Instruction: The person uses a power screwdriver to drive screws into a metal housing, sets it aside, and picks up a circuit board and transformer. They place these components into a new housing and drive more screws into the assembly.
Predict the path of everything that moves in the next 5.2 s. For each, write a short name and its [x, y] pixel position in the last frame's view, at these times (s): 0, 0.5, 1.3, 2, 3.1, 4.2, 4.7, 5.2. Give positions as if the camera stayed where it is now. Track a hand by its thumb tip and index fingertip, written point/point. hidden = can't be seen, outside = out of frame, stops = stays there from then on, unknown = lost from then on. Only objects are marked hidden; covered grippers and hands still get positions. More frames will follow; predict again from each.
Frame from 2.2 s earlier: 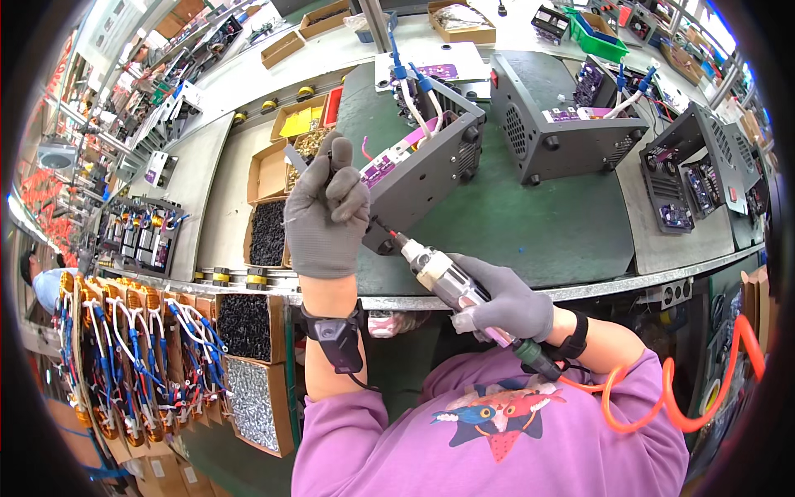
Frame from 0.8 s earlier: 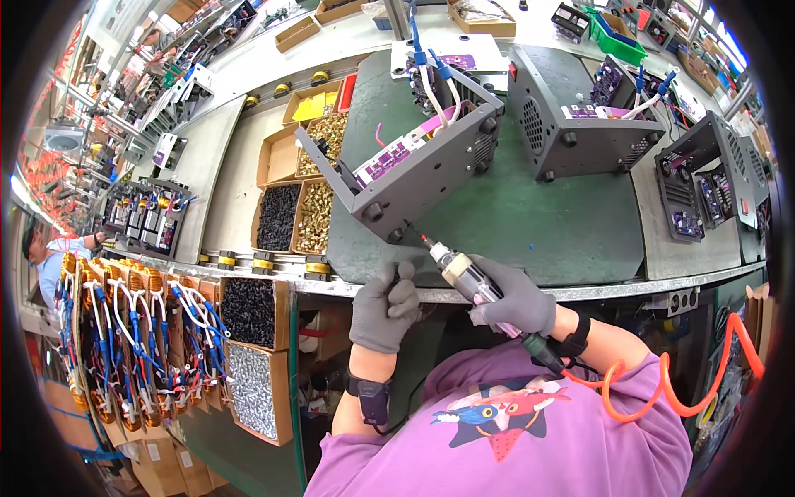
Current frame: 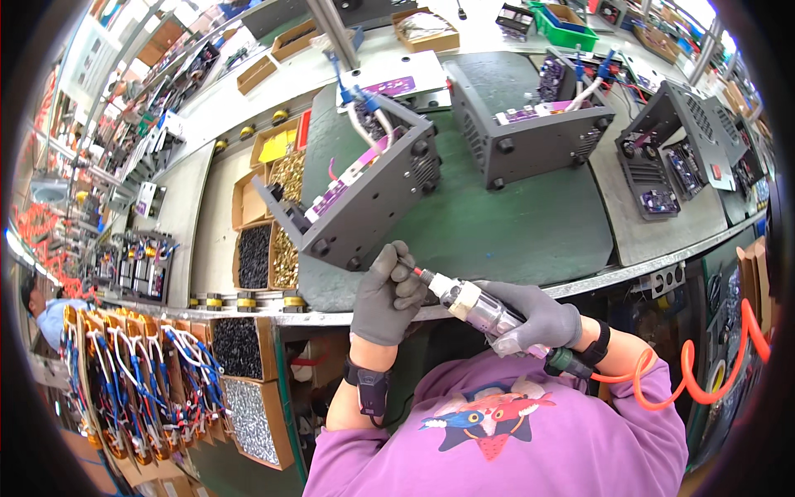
pneumatic screwdriver: [491, 316] [579, 261] [598, 236] [596, 233] [571, 280] [578, 253] [582, 255] [566, 280]
left hand: [384, 248]/[401, 249] [498, 169]/[501, 182] [547, 100]/[504, 117] [478, 54]/[483, 51] [489, 173]/[505, 185] [498, 205]/[508, 204] [488, 188]/[497, 192] [493, 181]/[506, 195]
right hand: [498, 350]/[465, 294] [579, 297]/[563, 235] [600, 256]/[580, 211] [599, 245]/[576, 212] [583, 309]/[547, 261] [573, 261]/[565, 224] [587, 261]/[565, 234] [567, 307]/[546, 251]

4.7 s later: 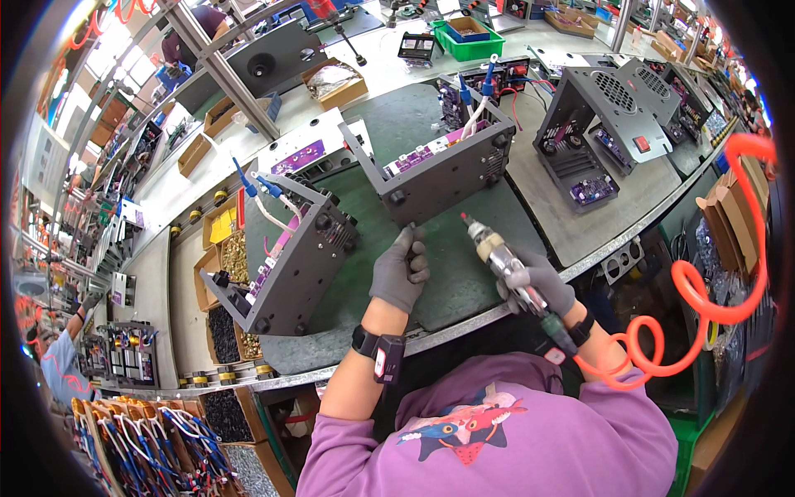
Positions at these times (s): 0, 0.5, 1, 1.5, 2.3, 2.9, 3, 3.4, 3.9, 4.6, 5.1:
pneumatic screwdriver: [512, 272] [495, 303] [492, 300] [485, 281] [487, 307] [481, 314] [483, 314] [482, 291] [463, 284] [526, 248] [496, 268]
gray metal housing with circuit board: [437, 164] [437, 164] [437, 164] [437, 164] [437, 164] [437, 164] [437, 164] [437, 164] [437, 164] [437, 164] [422, 147]
left hand: [407, 230]/[418, 231] [405, 227]/[421, 235] [393, 217]/[413, 218] [388, 199]/[404, 215] [376, 241]/[392, 230] [389, 238]/[409, 242] [391, 235]/[410, 238] [405, 256]/[411, 243] [367, 277]/[380, 272] [193, 417]/[181, 411] [230, 301]/[230, 307]
right hand: [514, 279]/[493, 254] [497, 330]/[471, 279] [510, 322]/[466, 285] [489, 305]/[466, 259] [493, 332]/[463, 287] [489, 339]/[462, 295] [490, 337]/[461, 293] [472, 304]/[463, 258] [468, 295]/[459, 256] [548, 256]/[550, 213] [393, 190]/[399, 169]

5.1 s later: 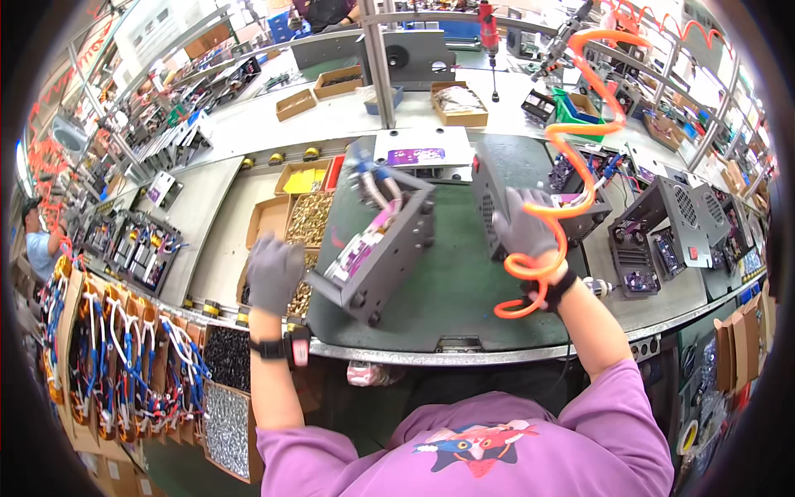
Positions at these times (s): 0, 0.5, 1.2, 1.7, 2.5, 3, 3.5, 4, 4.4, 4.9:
pneumatic screwdriver: [591, 287] [591, 287] [581, 313] [588, 299] [603, 271] [644, 253] [534, 294] [489, 306] [473, 160] [431, 132]
gray metal housing with circuit board: [375, 246] [396, 249] [421, 261] stops
gray metal housing with circuit board: [537, 193] [507, 191] stops
left hand: [299, 251]/[294, 257] [459, 347]/[452, 301] [301, 290]/[299, 277] [291, 279]/[293, 272] [298, 278]/[293, 283] [376, 299]/[398, 311] [417, 273]/[442, 272] [404, 260]/[429, 255] [426, 267]/[423, 246] [392, 226]/[391, 208]
right hand: [497, 217]/[507, 203] [617, 241]/[609, 218] [593, 322]/[587, 312] [607, 312]/[619, 278] [583, 276]/[597, 249] [658, 260]/[673, 185] [556, 309]/[607, 240] [503, 326]/[560, 278] [507, 148]/[524, 107] [422, 167]/[419, 131]

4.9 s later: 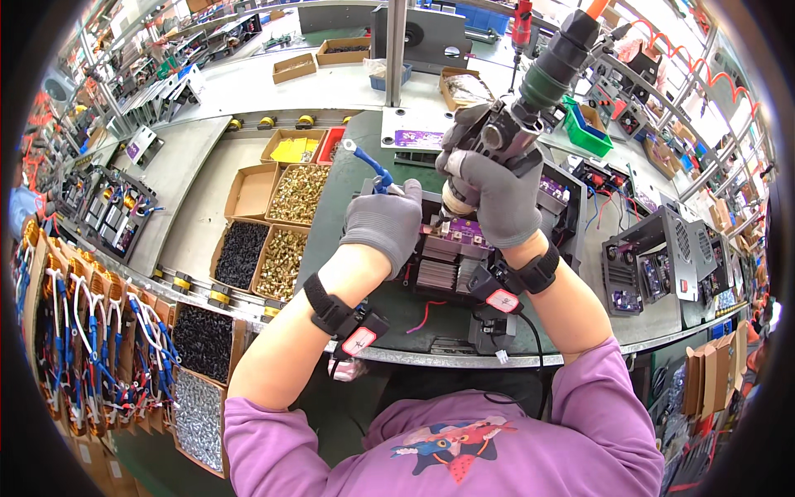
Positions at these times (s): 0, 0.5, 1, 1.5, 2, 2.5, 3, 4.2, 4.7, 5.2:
pneumatic screwdriver: [507, 128] [477, 124] [494, 131] [663, 269] [694, 239] [588, 113] [580, 106] [593, 120] [625, 307] [588, 313]
left hand: [400, 213]/[400, 193] [431, 254]/[427, 233] [389, 272]/[413, 269] [482, 238]/[510, 250] [574, 218]/[571, 233] [505, 180]/[502, 142] [506, 181]/[496, 147] [528, 331]/[534, 288] [437, 303]/[436, 272] [307, 211]/[303, 206]
right hand: [459, 158]/[463, 119] [444, 148]/[443, 124] [447, 150]/[456, 127] [654, 272]/[672, 216] [674, 222]/[702, 199] [561, 119]/[565, 103] [557, 110]/[562, 100] [582, 110]/[582, 97] [588, 307]/[608, 282] [555, 313]/[571, 292]

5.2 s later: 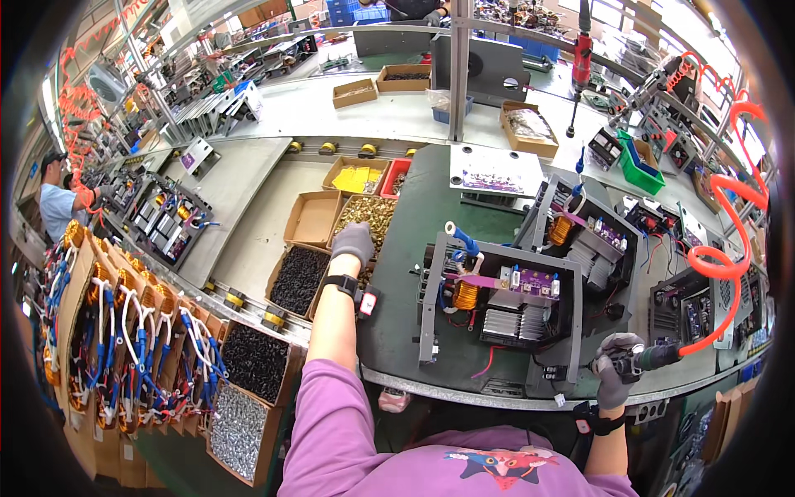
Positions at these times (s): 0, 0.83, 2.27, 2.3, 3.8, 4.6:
pneumatic screwdriver: [631, 362] [633, 364] [700, 362] [701, 361] [631, 226] [610, 200]
left hand: [369, 240]/[365, 235] [338, 218]/[346, 219] [491, 256]/[454, 252] [485, 244]/[450, 237] [494, 264]/[483, 266] [495, 255]/[468, 240]
right hand: [602, 360]/[619, 340] [607, 361]/[625, 339] [694, 368]/[741, 324] [695, 367]/[742, 321] [591, 244]/[605, 207] [574, 225]/[577, 195]

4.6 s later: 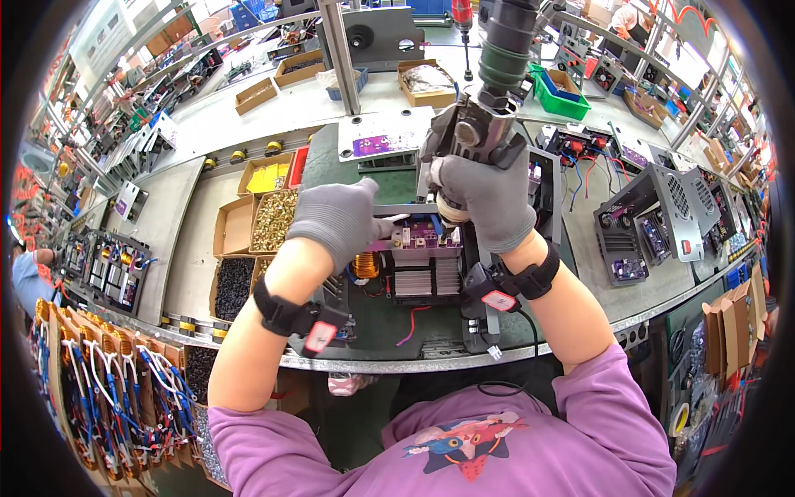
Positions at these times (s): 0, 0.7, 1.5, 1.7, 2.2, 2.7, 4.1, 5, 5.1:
pneumatic screwdriver: [479, 127] [614, 161] [597, 306] [596, 310] [619, 235] [555, 178] [622, 201] [668, 190] [677, 179]
left hand: [388, 218]/[358, 211] [372, 235]/[394, 230] [399, 264]/[431, 265] [395, 257]/[425, 258] [354, 226]/[351, 211] [384, 246]/[374, 238] [392, 237]/[420, 240] [487, 166]/[510, 188] [502, 167]/[492, 166]
right hand: [439, 165]/[437, 133] [580, 154]/[574, 89] [552, 319]/[612, 254] [567, 334]/[628, 256] [600, 239]/[636, 174] [485, 202]/[502, 139] [624, 207]/[629, 106] [675, 187]/[686, 146] [685, 170]/[693, 137]

